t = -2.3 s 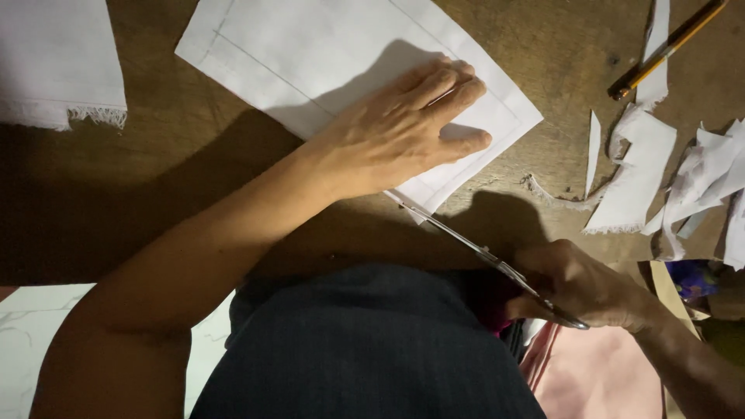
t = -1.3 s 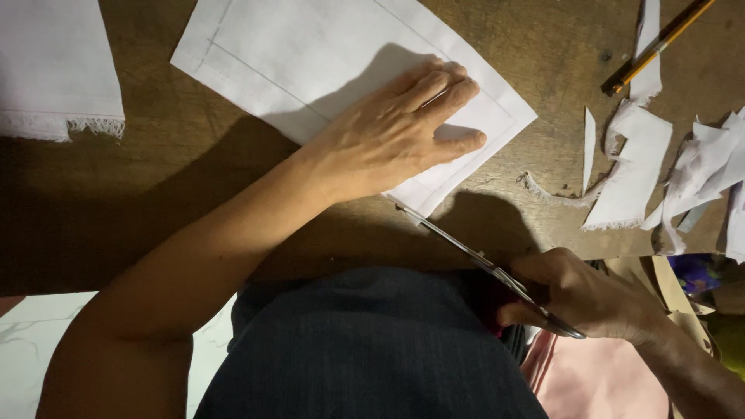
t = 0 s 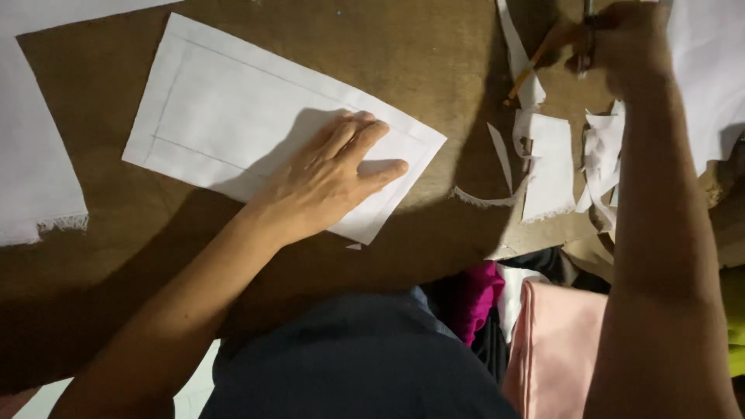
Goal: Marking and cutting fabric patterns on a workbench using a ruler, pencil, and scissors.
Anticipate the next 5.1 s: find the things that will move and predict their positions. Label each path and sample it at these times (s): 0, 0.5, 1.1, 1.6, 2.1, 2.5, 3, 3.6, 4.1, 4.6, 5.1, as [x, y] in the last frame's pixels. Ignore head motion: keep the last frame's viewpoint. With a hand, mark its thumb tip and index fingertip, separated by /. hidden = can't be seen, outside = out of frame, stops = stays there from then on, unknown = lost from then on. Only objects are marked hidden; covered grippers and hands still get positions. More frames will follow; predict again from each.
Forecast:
metal scissors: [587, 29] outside stops
yellow pencil: [531, 66] [531, 66] [531, 66] [531, 66] [531, 66] [531, 66] [531, 66] [483, 67] [433, 68] [418, 154] [490, 41]
steel ruler: [585, 194] [585, 194] [585, 194] [625, 111] [647, 65] [713, 96] [355, 141] [357, 142] [354, 142] [343, 153] [358, 163]
left hand: [361, 170]/[402, 163] [369, 182]/[400, 164] [373, 174]/[419, 166] [373, 192]/[411, 186] [391, 198]/[395, 180] [404, 206]/[393, 183] [407, 211]/[376, 195] [402, 207]/[397, 167] [399, 206]/[378, 185] [401, 205]/[373, 193] [405, 207]/[379, 176]
right hand: [569, 34]/[584, 45] [415, 212]/[383, 170] [535, 175]/[535, 167] [635, 69]/[645, 67] [644, 79]/[647, 61] [638, 70]/[647, 56] [396, 119]/[400, 112] [558, 24]/[561, 28] [426, 139]/[441, 129] [418, 197]/[436, 186] [476, 92]/[456, 114]

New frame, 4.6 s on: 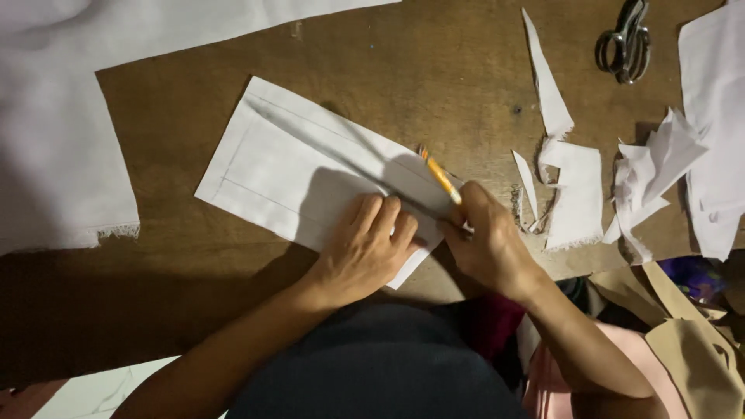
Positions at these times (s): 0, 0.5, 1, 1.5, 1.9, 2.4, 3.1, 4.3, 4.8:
yellow pencil: [445, 183] [522, 84] [423, 70] [455, 87] [453, 106] [452, 94] [456, 97] [494, 121] [461, 102]
steel ruler: [372, 178] [387, 192] [391, 190] [392, 181] [392, 181] [391, 175] stops
left hand: [426, 235]/[400, 222] [430, 239]/[407, 207] [411, 218]/[412, 204] [428, 235]/[425, 202] [427, 235]/[427, 204] [426, 235]/[431, 200] [420, 241]/[437, 198] stops
right hand: [443, 225]/[461, 216] [506, 132]/[485, 150] [393, 97]/[399, 98] [418, 120]/[423, 110] [416, 134]/[417, 123] [413, 122]/[418, 113] [422, 127]/[428, 122] [461, 140]/[468, 138] [426, 133]/[438, 132]

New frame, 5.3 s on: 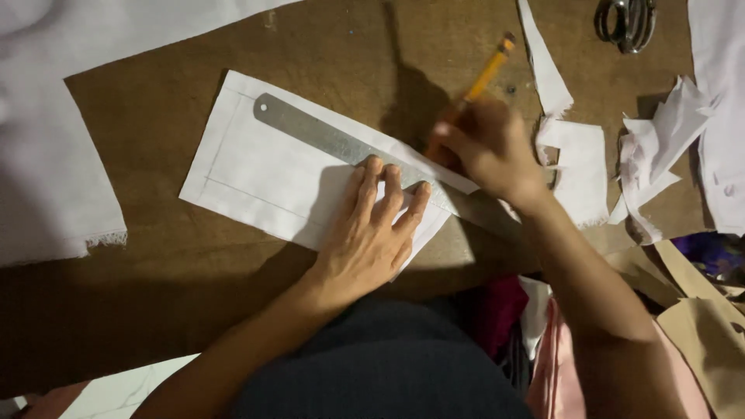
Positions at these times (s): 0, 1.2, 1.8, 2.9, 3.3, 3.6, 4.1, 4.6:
yellow pencil: [471, 95] [485, 132] [432, 62] [404, 60] [464, 82] [445, 98] [427, 223] [412, 322]
steel ruler: [384, 165] [323, 148] [328, 141] [323, 142] [324, 144] [312, 165] [347, 210] [297, 185]
left hand: [410, 235]/[425, 188] [348, 206]/[355, 161] [353, 203]/[357, 154] [350, 203]/[357, 155] [352, 204]/[357, 156] [316, 216]/[348, 178] [315, 176]/[345, 217] [282, 162]/[353, 221]
right hand: [440, 133]/[452, 135] [462, 155]/[462, 153] [397, 84]/[408, 76] [372, 105]/[384, 100] [433, 109]/[437, 109] [415, 121]/[422, 127] [462, 279]/[467, 297] [402, 292]/[408, 291]

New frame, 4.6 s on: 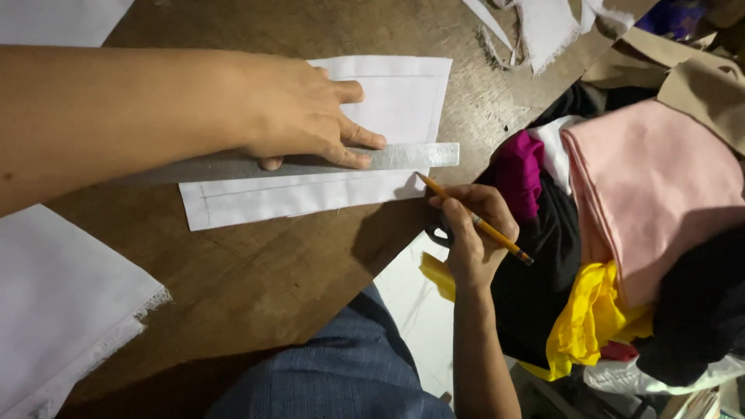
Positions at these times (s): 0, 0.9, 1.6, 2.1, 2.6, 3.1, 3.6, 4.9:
yellow pencil: [475, 219] [483, 223] [485, 223] [475, 254] [392, 264] [409, 254] [437, 243] [416, 252]
steel ruler: [297, 163] [303, 171] [304, 173] [293, 172] [307, 172] [312, 179] [316, 181] [305, 177]
left hand: [269, 150]/[366, 166] [302, 180]/[369, 178] [300, 178]/[372, 178] [267, 177]/[366, 179] [269, 174]/[380, 171] [270, 177]/[387, 171] [314, 168]/[384, 173] [290, 169]/[382, 172]
right hand: [451, 200]/[455, 196] [455, 201]/[457, 196] [458, 200]/[457, 197] [445, 227]/[444, 222] [373, 234]/[372, 229] [385, 222]/[382, 218] [415, 210]/[409, 208] [408, 212]/[403, 219]

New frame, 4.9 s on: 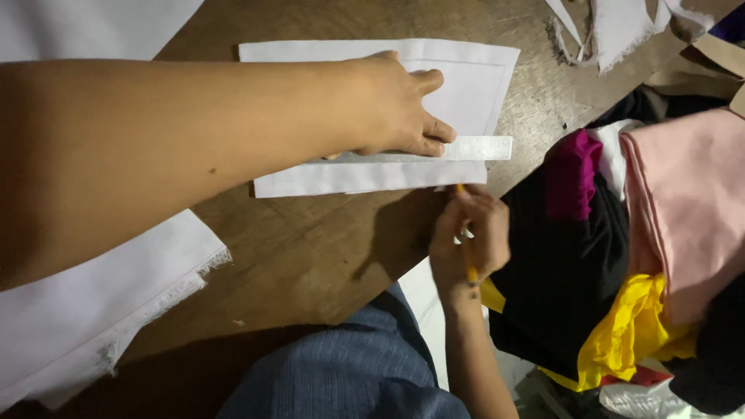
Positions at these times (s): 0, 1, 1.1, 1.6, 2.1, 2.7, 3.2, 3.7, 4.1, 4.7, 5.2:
yellow pencil: [468, 240] [342, 262] [296, 271] [315, 278] [435, 219] [362, 293] [382, 283] outside outside stops
steel ruler: [359, 156] [417, 154] [416, 156] [389, 157] [355, 154] [352, 154] [332, 147] [339, 149] [336, 146] outside outside
left hand: [345, 146]/[435, 158] [410, 146]/[442, 159] [404, 147]/[440, 159] [405, 145]/[432, 157] [346, 141]/[423, 139] [351, 151]/[423, 136] [394, 160]/[425, 141] [395, 144]/[428, 147] [401, 99]/[400, 96] [397, 90]/[405, 45] [398, 94]/[392, 75]
right hand: [463, 199]/[458, 205] [338, 189]/[325, 210] [304, 193]/[293, 214] [303, 203]/[300, 219] [454, 175]/[443, 161] [382, 275]/[380, 236] [406, 260]/[397, 250] outside [457, 164]/[459, 152] [606, 112]/[587, 102] outside

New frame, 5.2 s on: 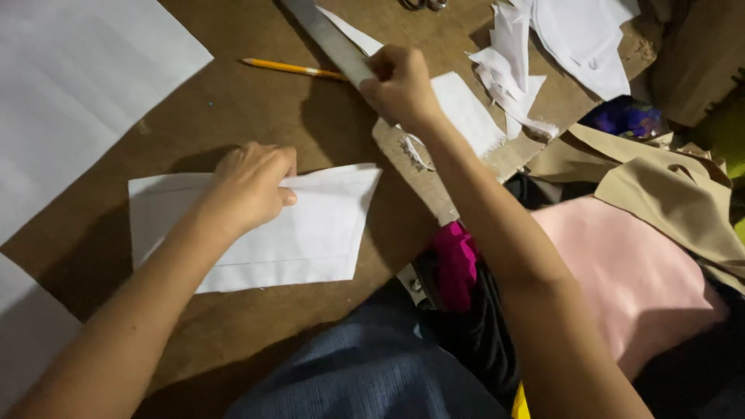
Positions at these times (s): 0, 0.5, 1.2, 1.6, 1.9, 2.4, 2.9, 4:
steel ruler: [343, 52] [321, 40] stops
white fabric panel with pencil outline: [250, 229] [257, 225] [322, 77] outside outside stops
notched white fabric scrap with frayed edge: [466, 113] [466, 113] [466, 113] [466, 113] [466, 113] [474, 110] [359, 182] [310, 177]
bunch of white fabric scraps: [509, 68] [509, 68] [509, 68] [509, 68] [509, 68] [509, 68] [509, 68] [426, 83]
left hand: [292, 199]/[284, 185] [291, 197]/[288, 182] [261, 141]/[220, 81] [213, 153]/[166, 120] [217, 148]/[180, 125] [217, 152]/[194, 134] [361, 215]/[347, 176] [312, 174]/[284, 213]
right hand: [371, 86]/[369, 74] [338, 195]/[317, 141] [550, 67]/[567, 37] outside [570, 39]/[555, 39] [488, 108]/[500, 102] [396, 182]/[399, 143] [445, 55]/[443, 47]

